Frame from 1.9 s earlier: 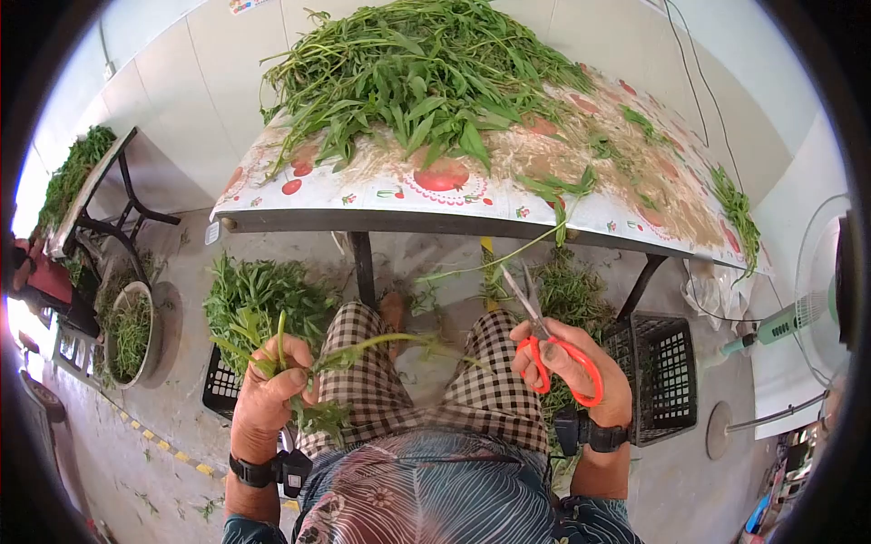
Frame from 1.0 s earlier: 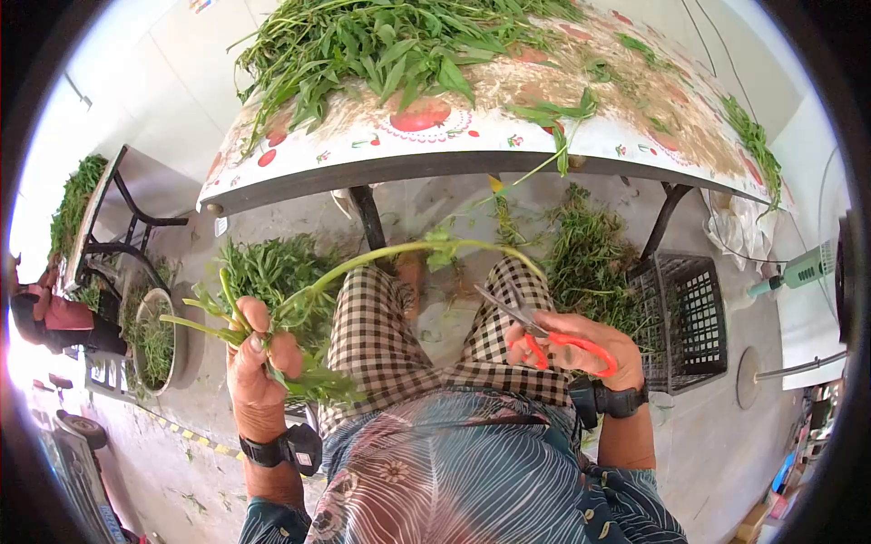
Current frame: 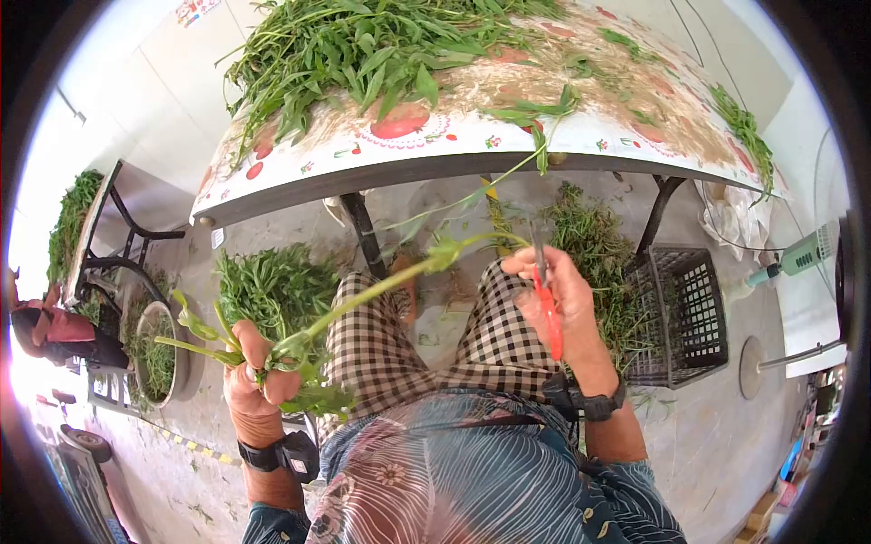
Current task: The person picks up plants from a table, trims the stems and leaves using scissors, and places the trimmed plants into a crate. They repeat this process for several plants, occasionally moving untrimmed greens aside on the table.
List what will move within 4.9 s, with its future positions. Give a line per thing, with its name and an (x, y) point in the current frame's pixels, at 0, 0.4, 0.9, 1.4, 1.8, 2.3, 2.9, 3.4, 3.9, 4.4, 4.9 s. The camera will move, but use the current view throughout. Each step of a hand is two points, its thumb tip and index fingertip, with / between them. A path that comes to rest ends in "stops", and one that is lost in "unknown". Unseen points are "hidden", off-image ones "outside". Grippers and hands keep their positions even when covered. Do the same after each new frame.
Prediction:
red-handled scissors: (544, 292) (521, 289) (542, 290) (511, 299) (594, 245) (520, 332) (507, 300) (527, 286) (576, 266) (619, 227) (637, 119)
bunch of leafy green stems: (267, 364) (268, 370) (276, 340) (363, 325) (338, 291) (329, 304) (366, 312) (359, 311) (268, 299) (260, 288) (280, 286)
left hand: (251, 369)/(248, 357) (249, 368)/(251, 360) (277, 329)/(283, 317) (369, 335)/(382, 309) (349, 285)/(352, 277) (356, 302)/(365, 298) (396, 313)/(402, 313) (388, 308)/(396, 299) (241, 258)/(263, 248) (206, 229)/(222, 219) (241, 234)/(253, 223)
right hand: (517, 293)/(525, 253) (491, 295)/(494, 253) (518, 309)/(512, 280) (487, 321)/(479, 295) (573, 236)/(572, 207) (497, 360)/(486, 287) (495, 322)/(479, 283) (520, 301)/(498, 282) (591, 270)/(537, 249) (597, 218)/(585, 197) (601, 116)/(609, 94)

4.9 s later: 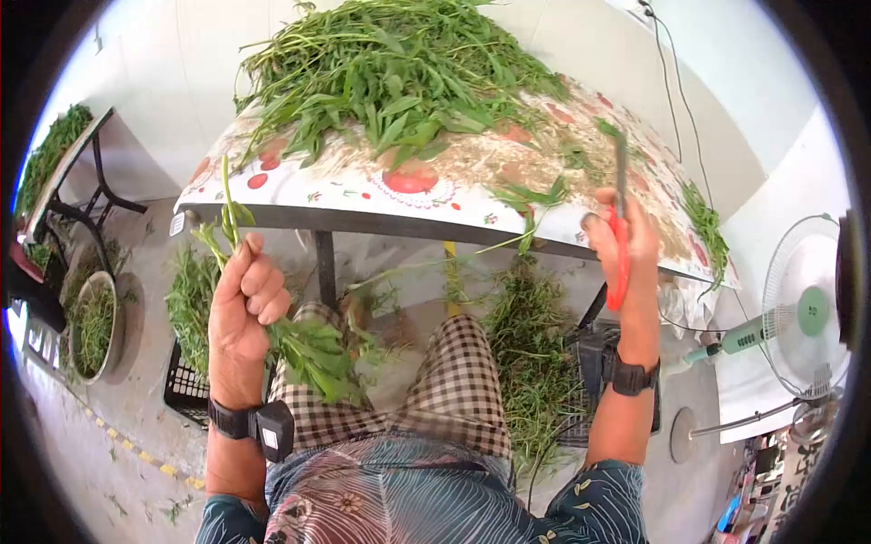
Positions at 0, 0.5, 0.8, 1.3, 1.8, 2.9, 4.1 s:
red-handled scissors: (619, 224) (559, 192) (576, 193) (536, 92) (431, 67) (479, 275) (496, 192)
bunch of leafy green stems: (269, 310) (272, 312) (275, 309) (270, 308) (228, 296) (330, 271) (324, 332)
long leafy green stem: hidden hidden hidden hidden (381, 39) (410, 241) (422, 284)
left hand: (239, 246)/(256, 240) (251, 256)/(265, 253) (261, 257)/(275, 255) (259, 266)/(275, 268) (226, 278)/(242, 284) (338, 219)/(353, 248) (345, 327)/(354, 358)
right hand: (591, 218)/(601, 198) (542, 205)/(551, 167) (570, 199)/(572, 175) (524, 97)/(532, 77) (434, 69)/(431, 56) (447, 311)/(437, 255) (475, 188)/(461, 180)

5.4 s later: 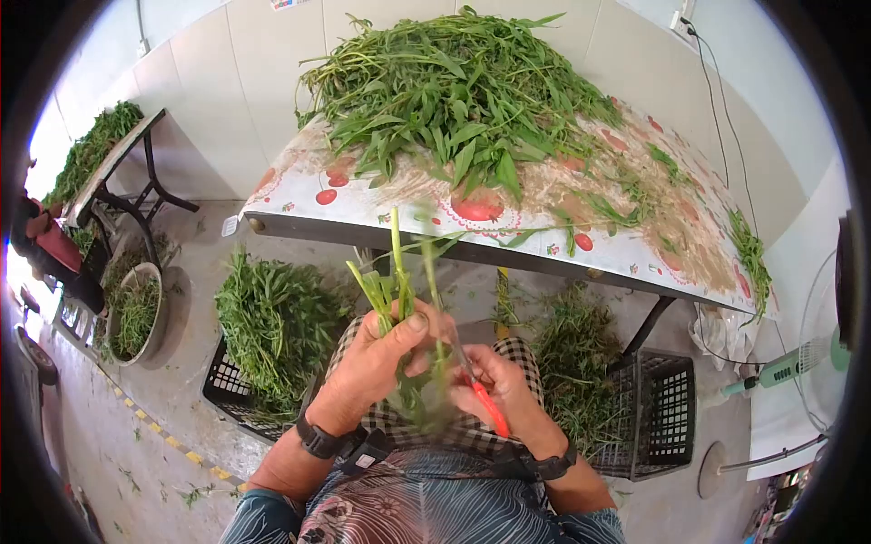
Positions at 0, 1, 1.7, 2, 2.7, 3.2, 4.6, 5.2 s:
red-handled scissors: (475, 384) (525, 331) (534, 326) (585, 299) (508, 368) (548, 309) (512, 378) (513, 357)
bunch of leafy green stems: (397, 333) (433, 375) (447, 379) (448, 379) (448, 376) (435, 370) (409, 345) (409, 353)
long leafy green stem: (437, 320) (481, 354) (489, 356) (489, 358) (476, 368) (477, 373) (431, 350) (427, 363)
left hand: (420, 316)/(429, 332) (463, 388)/(451, 399) (467, 399)/(472, 407) (465, 402)/(469, 409) (466, 400)/(474, 404) (463, 386)/(469, 394) (430, 341)/(437, 337) (432, 336)/(438, 346)
right hand: (453, 394)/(451, 354) (522, 343)/(499, 320) (502, 348)/(506, 312) (555, 311)/(565, 285) (480, 364)/(482, 322) (518, 321)/(527, 289) (504, 421)/(488, 354) (507, 385)/(495, 344)

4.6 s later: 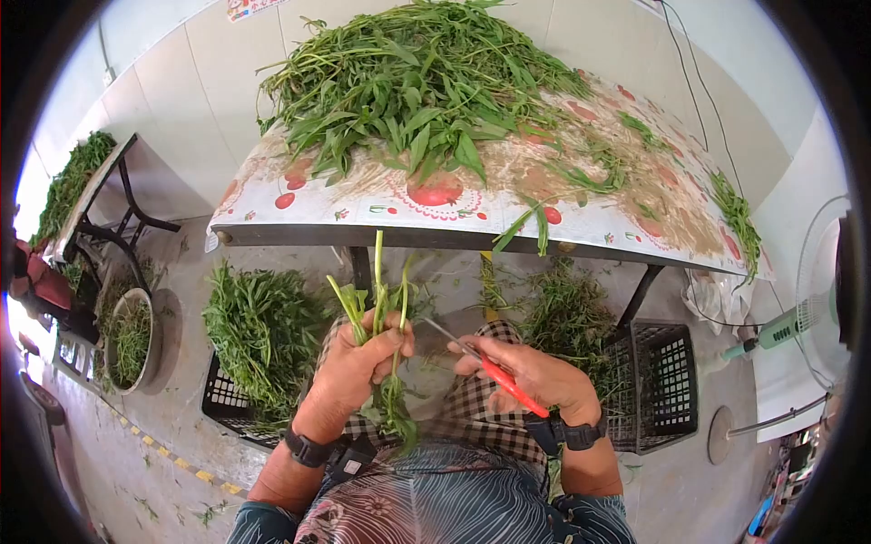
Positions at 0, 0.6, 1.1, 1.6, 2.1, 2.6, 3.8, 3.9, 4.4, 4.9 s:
red-handled scissors: (487, 364) (487, 342) (476, 363) (470, 363) (462, 366) (463, 397) (467, 390) (464, 387) (520, 315) (507, 333)
bunch of leafy green stems: (377, 340) (378, 348) (374, 344) (374, 348) (373, 330) (382, 352) (383, 361) (381, 361) (337, 340) (263, 324)
long leafy green stem: (400, 343) (397, 356) (396, 343) (398, 344) (407, 334) (419, 378) (420, 390) (419, 389) (348, 330) (264, 323)
left hand: (398, 333)/(405, 329) (397, 328)/(408, 338) (397, 326)/(403, 310) (398, 331)/(404, 314) (403, 348)/(402, 297) (400, 399)/(456, 327) (406, 407)/(436, 330) (403, 404)/(433, 344) (340, 322)/(358, 313) (245, 291)/(261, 285)
right hand: (482, 409)/(462, 341) (482, 371)/(468, 330) (476, 396)/(459, 345) (470, 389)/(450, 346) (458, 380)/(433, 355) (472, 432)/(424, 396) (481, 427)/(432, 390) (485, 419)/(434, 389) (543, 315)/(494, 306) (517, 325)/(489, 324)

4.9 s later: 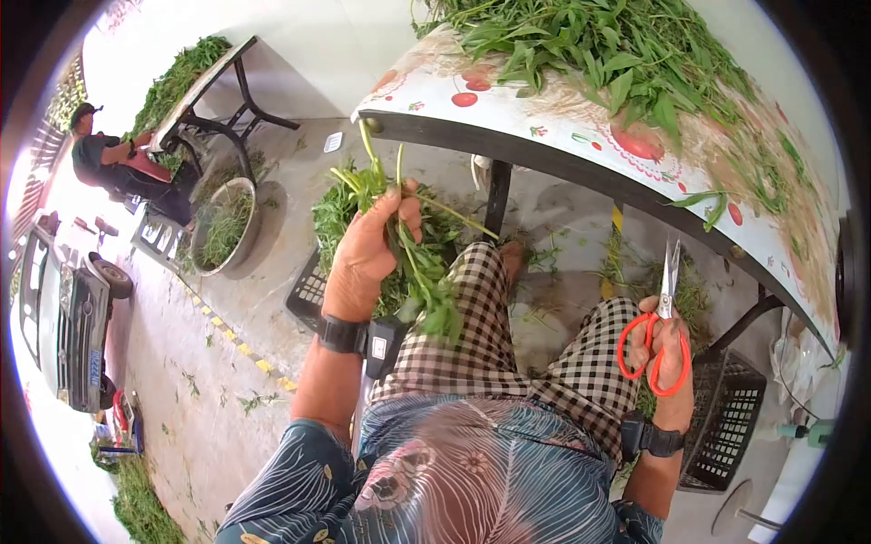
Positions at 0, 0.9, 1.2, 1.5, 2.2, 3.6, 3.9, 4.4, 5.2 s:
red-handled scissors: (663, 321) (628, 312) (622, 307) (623, 305) stops
bunch of leafy green stems: (400, 231) (365, 302) (331, 249) (348, 226) hidden hidden hidden hidden hidden
heap of trimmed leafy greens: (408, 258) (408, 258) (408, 258) (408, 258) (342, 192) (348, 214) (337, 206) (351, 202) (353, 202)
left hand: (391, 190)/(411, 187) (345, 282)/(350, 285) (287, 255)/(298, 253) (332, 253)/(353, 259) (372, 244)/(350, 236) (350, 254)/(343, 252) (335, 251)/(331, 253) (350, 264)/(330, 255) (353, 265)/(338, 261)
right hand: (678, 317)/(645, 304) (633, 299)/(616, 299) (627, 292)/(609, 294) (626, 293)/(608, 294) (621, 289)/(606, 290) (622, 297)/(609, 294) (616, 291)/(604, 288) stops

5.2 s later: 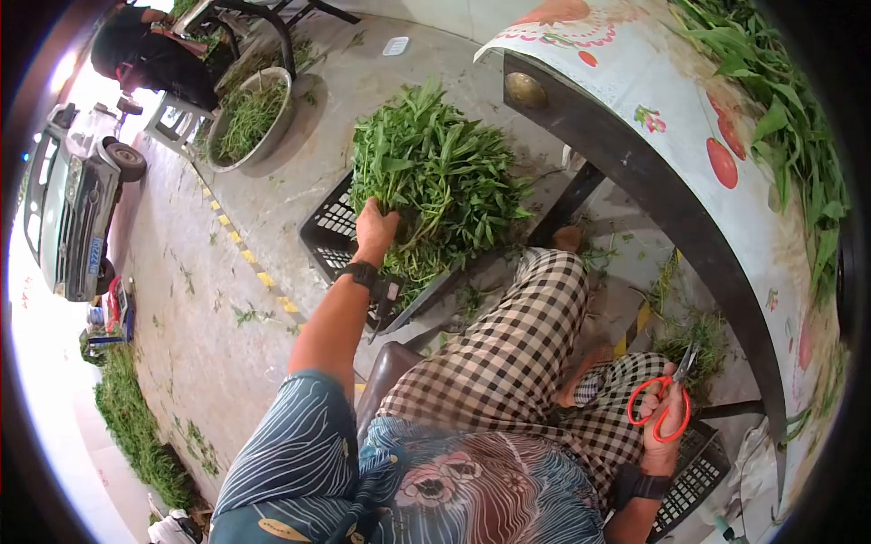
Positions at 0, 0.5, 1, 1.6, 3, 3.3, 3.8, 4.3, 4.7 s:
heap of trimmed leafy greens: (435, 184) (430, 178) (446, 180) (477, 222) (448, 206) (454, 192) (462, 198) (456, 215) (458, 203)
left hand: (395, 215)/(376, 203) (418, 216)/(395, 198) (406, 200)/(392, 200) (394, 182)/(392, 179) (416, 213)/(409, 217) (443, 229)/(420, 217) (417, 216)/(416, 212) (361, 173)/(366, 166) (393, 184)/(391, 181)

